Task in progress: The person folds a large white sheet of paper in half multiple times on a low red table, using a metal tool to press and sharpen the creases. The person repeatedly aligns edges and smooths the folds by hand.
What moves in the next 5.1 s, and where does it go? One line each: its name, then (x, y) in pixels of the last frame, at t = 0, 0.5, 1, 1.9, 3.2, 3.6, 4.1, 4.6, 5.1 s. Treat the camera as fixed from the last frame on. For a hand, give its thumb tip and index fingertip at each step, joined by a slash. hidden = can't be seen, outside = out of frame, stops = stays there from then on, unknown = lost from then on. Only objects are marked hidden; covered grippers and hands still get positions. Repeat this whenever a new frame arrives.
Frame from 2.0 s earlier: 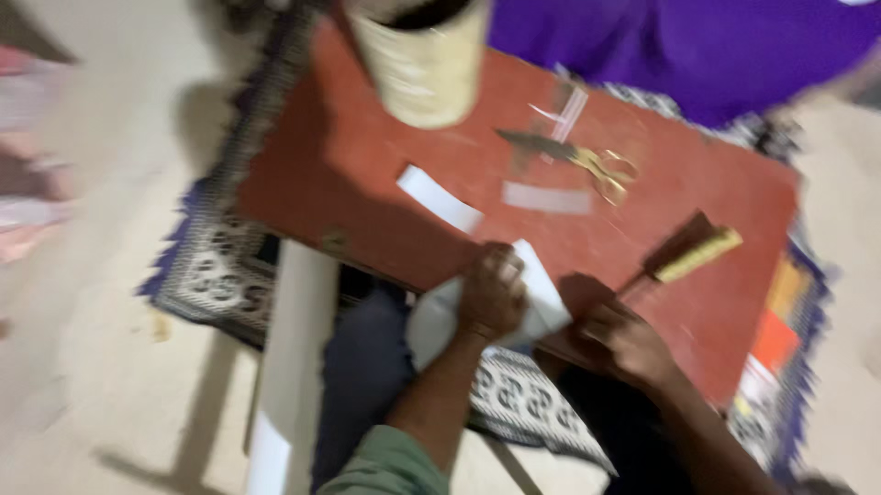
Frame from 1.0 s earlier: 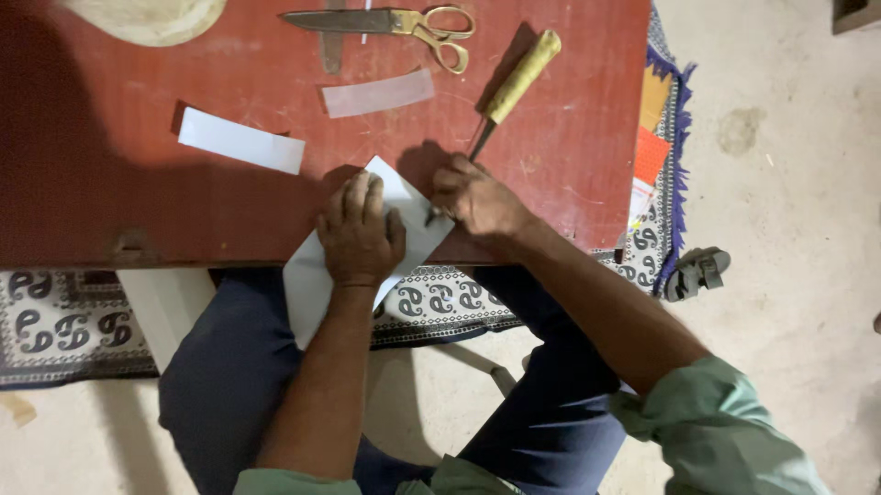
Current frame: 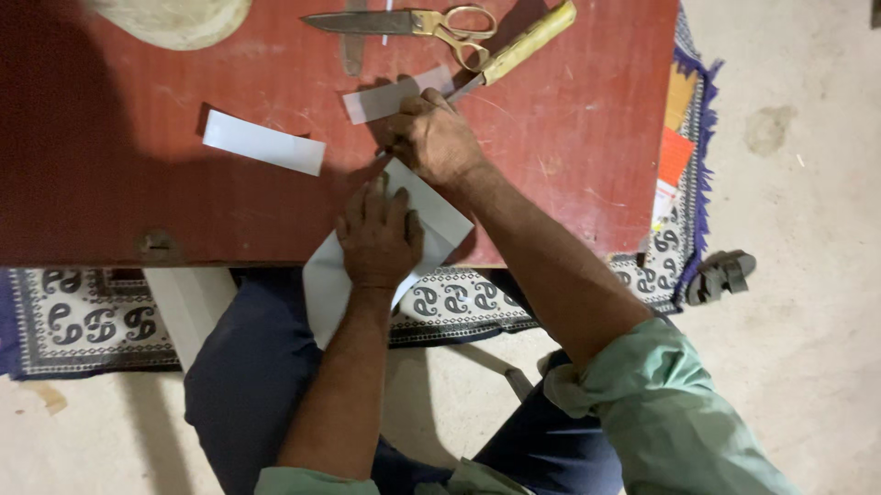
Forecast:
long white paper sheet: (361, 258) (361, 270) (373, 289) (481, 474) (285, 248) (236, 241) (240, 226) (284, 224) (309, 225)
knife with yellow handle: (489, 71) (554, 152) (551, 115) (557, 155) stops
left hand: (412, 215)/(401, 191) (412, 219)/(402, 200) (463, 255)/(412, 209) (513, 425)/(517, 398) unknown
right hand: (398, 150)/(388, 136) (499, 248)/(488, 239) (496, 218)/(493, 210) (560, 433)/(555, 413) (535, 258)/(525, 259) (501, 239)/(503, 222) (458, 243)/(466, 202) (466, 235)/(481, 191) (485, 269)/(493, 200)

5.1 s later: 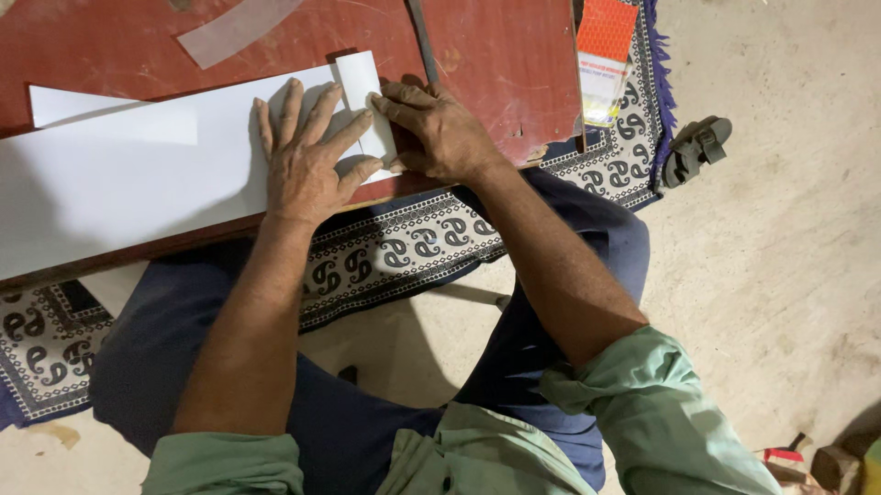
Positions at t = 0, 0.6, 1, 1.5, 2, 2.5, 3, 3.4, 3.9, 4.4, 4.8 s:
long white paper sheet: (172, 168) (189, 167) (191, 165) (181, 171) (178, 172) (166, 175) (139, 158) (89, 175) (125, 174) (189, 151) (199, 150)
knife with yellow handle: (417, 25) (417, 25) (417, 25) (417, 25) (417, 25) (417, 25) (417, 25) outside outside outside outside
left hand: (381, 171)/(366, 123) (383, 171)/(370, 122) (387, 170)/(372, 125) (386, 176)/(374, 144) (386, 176)/(375, 147) (384, 169)/(379, 147) (378, 150)/(374, 137) (388, 124)/(390, 113) (383, 137)/(413, 119) (382, 139)/(418, 113) (386, 134)/(417, 110)
right hand: (393, 177)/(374, 95) (395, 177)/(380, 98) (399, 176)/(384, 96) (400, 179)/(381, 104) (400, 180)/(381, 107) (406, 168)/(392, 103) (377, 69)/(401, 35) (383, 13)/outside (485, 95)/(463, 91) (500, 52)/(491, 32) (489, 79)/(484, 68)

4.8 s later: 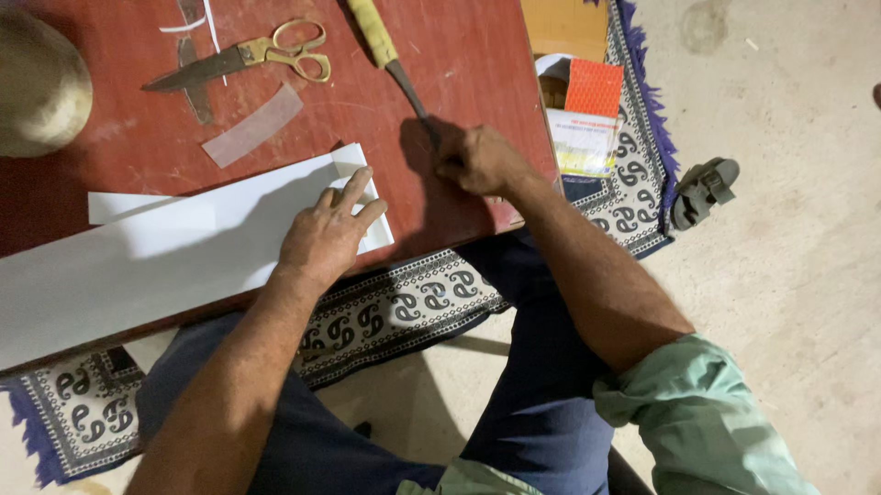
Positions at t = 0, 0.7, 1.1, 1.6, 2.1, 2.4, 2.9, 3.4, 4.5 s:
long white paper sheet: (179, 258) (159, 268) (162, 274) (163, 275) (156, 280) (172, 274) (178, 277) (171, 266) (157, 260)
knife with yellow handle: (390, 65) (382, 100) (418, 202) (414, 210) (458, 200) (467, 197) (465, 205) (470, 198) (438, 121)
left hand: (349, 226)/(377, 203) (341, 230)/(354, 220) (339, 237)/(350, 230) (334, 241)/(346, 235) (338, 236)/(348, 225) (350, 245)/(352, 228) (341, 245)/(356, 234) (336, 236)/(348, 231) (333, 227)/(341, 223)
right hand: (442, 171)/(437, 162) (420, 150)/(410, 144) (404, 253)/(385, 241) (396, 276)/(376, 268) (390, 230)/(376, 216) (398, 237)/(383, 226) (409, 273)/(402, 265) (383, 231)/(388, 222) (344, 158)/(347, 150)

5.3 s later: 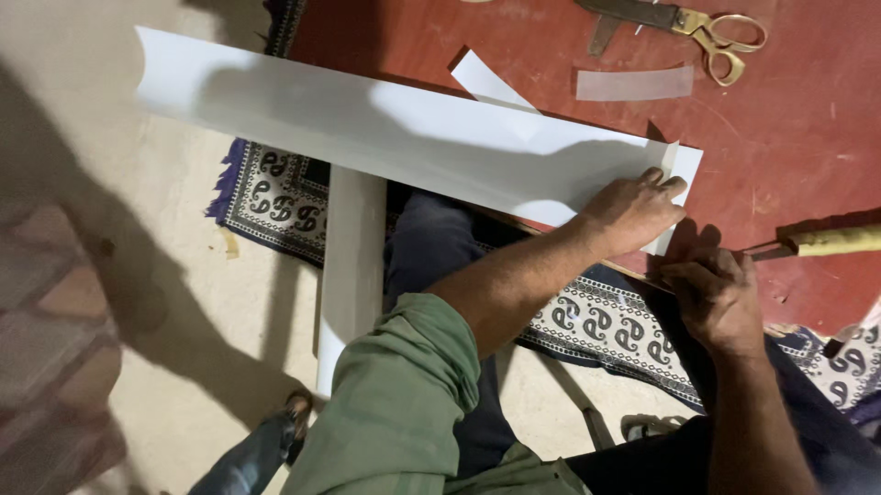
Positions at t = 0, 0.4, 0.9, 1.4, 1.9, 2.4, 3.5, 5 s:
long white paper sheet: (406, 140) (483, 163) (502, 169) (493, 182) (502, 171) (558, 179) (472, 114) (491, 162)
knife with yellow handle: (791, 246) (877, 207) outside stops
left hand: (658, 219)/(661, 220) (671, 212)/(695, 212) (712, 178)/(744, 176) (729, 187)/(740, 157) (721, 158)/(710, 125) (584, 184)/(570, 156) (611, 253)/(649, 208) (649, 247)/(679, 211)
right hand: (675, 277)/(672, 271) (742, 246)/(768, 212) (718, 216)/(746, 200) (699, 214)/(715, 192) (681, 225)/(687, 200) (715, 221)/(767, 191) (673, 222)/(700, 204) (688, 239)/(736, 202)

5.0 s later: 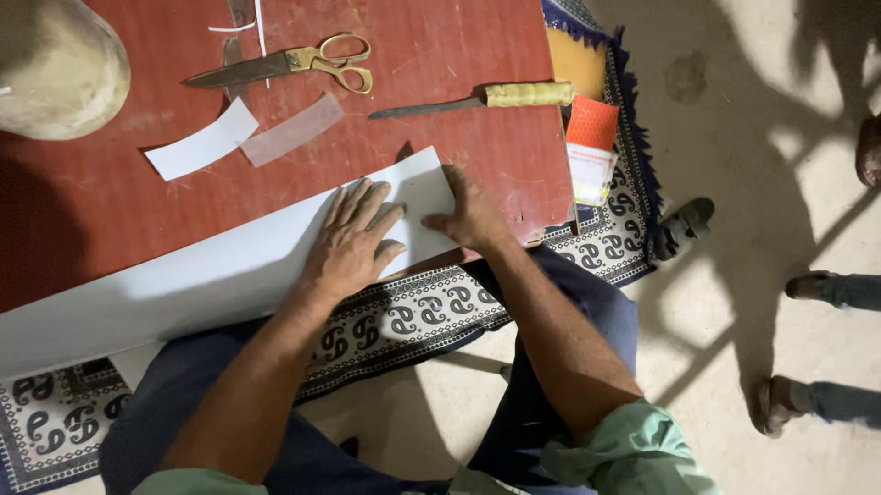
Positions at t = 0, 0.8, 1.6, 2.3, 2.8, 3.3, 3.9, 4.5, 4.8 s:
long white paper sheet: (213, 272) (190, 267) (204, 245) (208, 234) (209, 232) (210, 235) (193, 236) (185, 245) (187, 246)
left hand: (402, 249)/(401, 208) (373, 210)/(366, 181) (370, 221)/(364, 190) (373, 220)/(365, 186) (375, 221)/(365, 190) stops
right hand: (429, 221)/(441, 173) (390, 214)/(401, 182) (400, 194)/(391, 162) (393, 201)/(388, 167) (395, 197)/(391, 169) (393, 203)/(389, 163) (397, 198)/(391, 155) stops

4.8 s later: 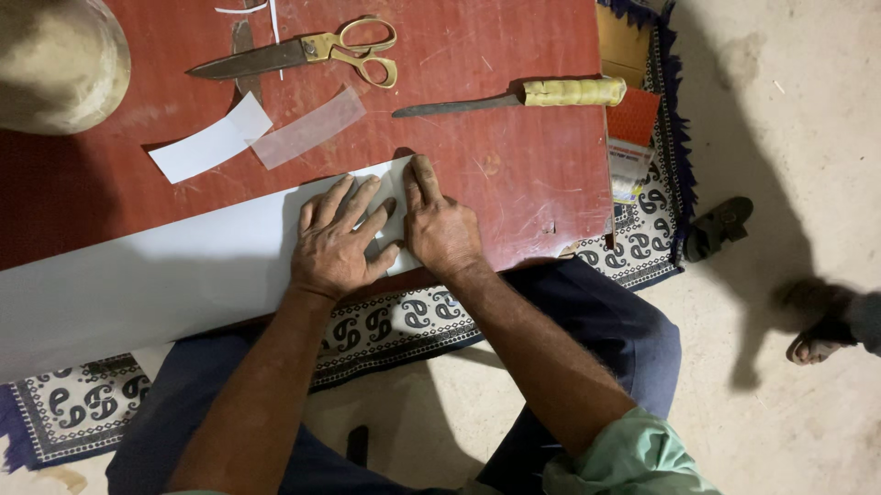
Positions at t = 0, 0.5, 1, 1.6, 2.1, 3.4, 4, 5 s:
long white paper sheet: (193, 269) (197, 279) (197, 299) (191, 287) (200, 290) (215, 288) (222, 296) (214, 318)
knife with yellow handle: (515, 98) (515, 98) (515, 98) (513, 100) (545, 123) (537, 187) (552, 252) (484, 173)
left hand: (395, 248)/(388, 208) (393, 252)/(387, 214) (404, 256)/(394, 214) (402, 235)/(426, 200) (398, 236)/(410, 212) (398, 242)/(404, 226) (395, 249)/(399, 234) (359, 261)/(368, 229)
right hand: (418, 215)/(415, 166) (418, 220)/(415, 176) (445, 317)/(445, 280) (406, 119)/(399, 96) (436, 163)/(438, 143) (421, 207)/(414, 190) (462, 309)/(452, 299) (411, 233)/(417, 225)

